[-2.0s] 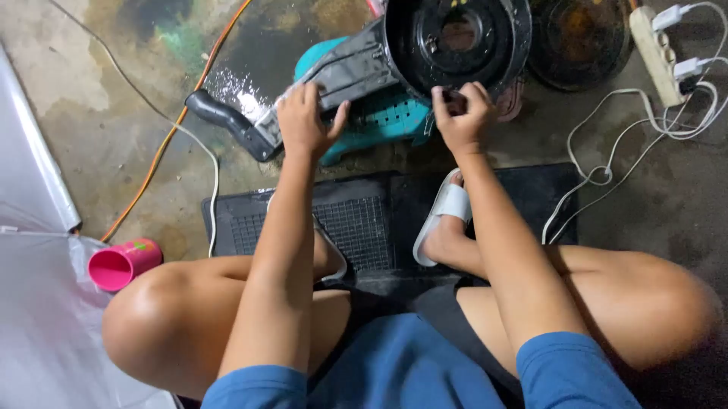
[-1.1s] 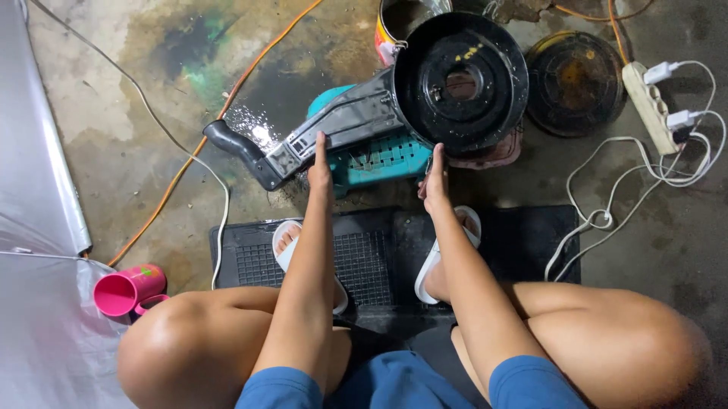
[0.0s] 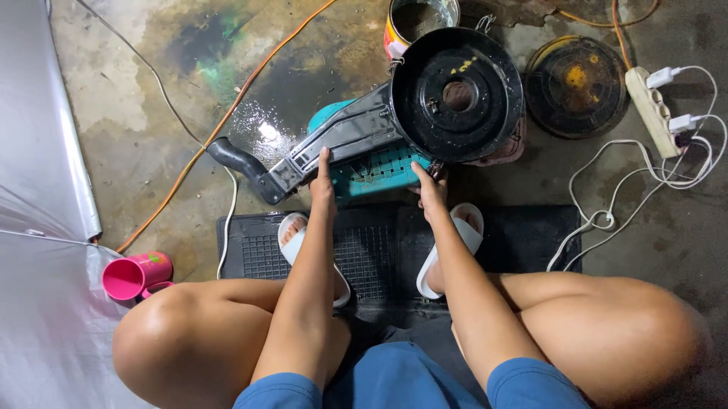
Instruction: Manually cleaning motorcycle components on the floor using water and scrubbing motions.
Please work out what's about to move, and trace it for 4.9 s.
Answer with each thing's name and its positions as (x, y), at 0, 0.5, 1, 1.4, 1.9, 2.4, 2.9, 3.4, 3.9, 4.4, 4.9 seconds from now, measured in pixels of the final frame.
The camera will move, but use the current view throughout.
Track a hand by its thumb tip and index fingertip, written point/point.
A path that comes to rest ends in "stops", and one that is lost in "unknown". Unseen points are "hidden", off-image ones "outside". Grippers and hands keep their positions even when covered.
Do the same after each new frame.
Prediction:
black air filter housing with intake snout: (421, 106) (421, 121) (420, 120) (420, 120) (421, 118) (422, 114) (419, 121) (421, 121) (421, 121) (420, 115) (424, 120)
folded reddish-brown sandpaper: (437, 174) (433, 186) (435, 193) (463, 174) (429, 145) (417, 138) (390, 136) (386, 111) (387, 107) stops
left hand: (327, 144)/(322, 167) (328, 152)/(321, 173) (346, 158)/(318, 188) (344, 181)/(322, 124) (344, 176)/(323, 127) (348, 176)/(333, 126) (357, 147)/(338, 126) (347, 144)/(335, 125) (343, 136)/(334, 125) (344, 136)/(332, 124) (347, 141)/(332, 131)
right hand: (412, 163)/(432, 164) (409, 173)/(429, 175) (414, 192)/(444, 198) (451, 158)/(449, 166) (423, 151)/(428, 136) (407, 150)/(416, 130) (368, 157)/(374, 134) (339, 140)/(366, 108) (338, 128)/(368, 101) stops

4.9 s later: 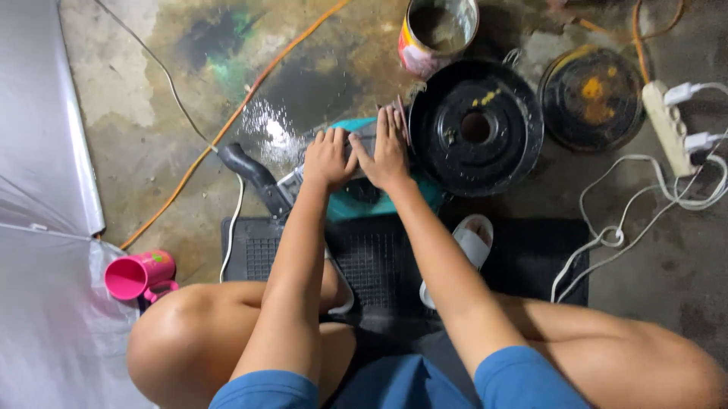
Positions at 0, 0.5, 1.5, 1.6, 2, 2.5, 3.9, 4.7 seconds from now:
folded reddish-brown sandpaper: (402, 117) (399, 115) (401, 117) (400, 123) (399, 118) (400, 128) (408, 148) (408, 131)
right hand: (349, 140)/(380, 110) (345, 144)/(378, 110) (350, 143)/(382, 112) (353, 148)/(380, 117) (355, 131)/(377, 107) (359, 155)/(382, 125) (364, 177)/(389, 141) (358, 158)/(388, 126)

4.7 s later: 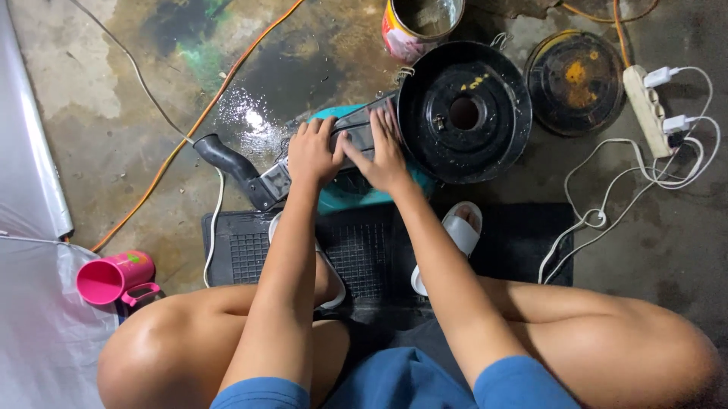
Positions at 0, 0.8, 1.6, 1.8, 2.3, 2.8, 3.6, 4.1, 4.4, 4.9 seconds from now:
folded reddish-brown sandpaper: (392, 118) (391, 102) (391, 112) (392, 94) (391, 95) (392, 130) (389, 113) (391, 110) (389, 133) (385, 135)
right hand: (341, 147)/(372, 113) (344, 114)/(373, 94) (339, 130)/(374, 102) (332, 100)/(374, 82) (332, 108)/(372, 85) (334, 154)/(373, 121) (322, 136)/(370, 102) (330, 132)/(371, 100) (330, 162)/(368, 124) (327, 170)/(363, 128)

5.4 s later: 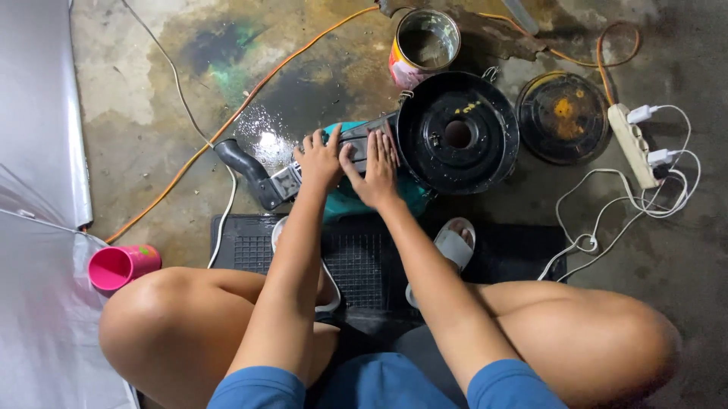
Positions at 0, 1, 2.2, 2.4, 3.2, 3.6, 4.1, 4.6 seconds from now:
folded reddish-brown sandpaper: (391, 145) (379, 140) (388, 164) (388, 162) (379, 141) (378, 135) (377, 114) (377, 120)
left hand: (347, 147)/(339, 125) (339, 160)/(323, 129) (339, 139)/(323, 143) (340, 139)/(322, 144) (337, 144)/(319, 144) stops
right hand: (341, 162)/(371, 133) (333, 153)/(359, 130) (349, 195)/(371, 159) (350, 192)/(371, 156) (337, 163)/(362, 136) (334, 156)/(362, 130) (332, 128)/(359, 107) (327, 143)/(360, 114)

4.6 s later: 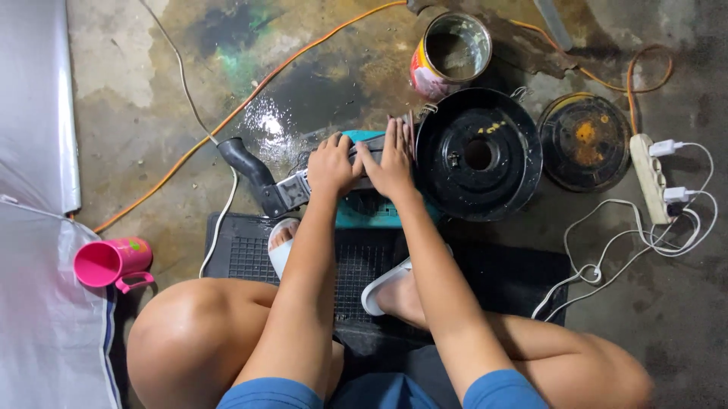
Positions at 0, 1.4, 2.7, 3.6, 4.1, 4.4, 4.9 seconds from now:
folded reddish-brown sandpaper: (411, 131) (416, 126) (407, 127) (407, 163) (405, 146) (406, 137) (410, 161)
right hand: (356, 148)/(392, 121) (354, 136)/(398, 115) (347, 151)/(386, 118) (358, 197)/(387, 159) (354, 177)/(384, 142) (353, 165)/(386, 131) (359, 190)/(391, 155)

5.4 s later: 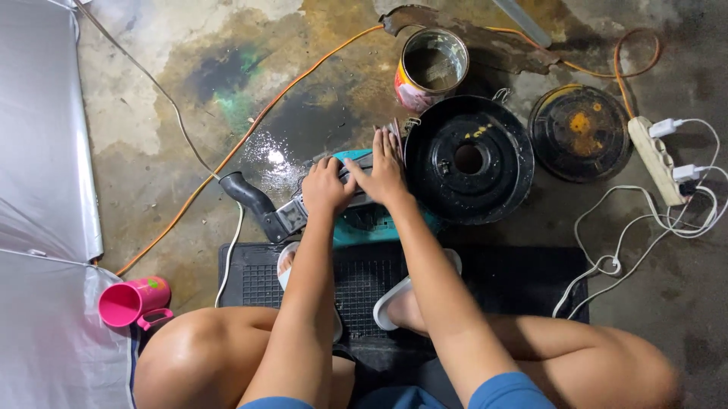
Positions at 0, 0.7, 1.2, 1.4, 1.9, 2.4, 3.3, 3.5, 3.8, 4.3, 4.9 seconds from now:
folded reddish-brown sandpaper: (397, 137) (396, 140) (400, 144) (398, 141) (401, 150) (401, 175) (400, 156) (398, 138) (405, 183) (398, 132) (397, 164)
right hand: (345, 165)/(378, 131) (344, 169)/(377, 136) (344, 166)/(382, 138) (343, 161)/(380, 134) (346, 165)/(387, 142) (356, 191)/(388, 169) (349, 176)/(383, 149) (347, 148)/(383, 130) (355, 214)/(389, 177) (348, 143)/(384, 124) (352, 180)/(383, 155)

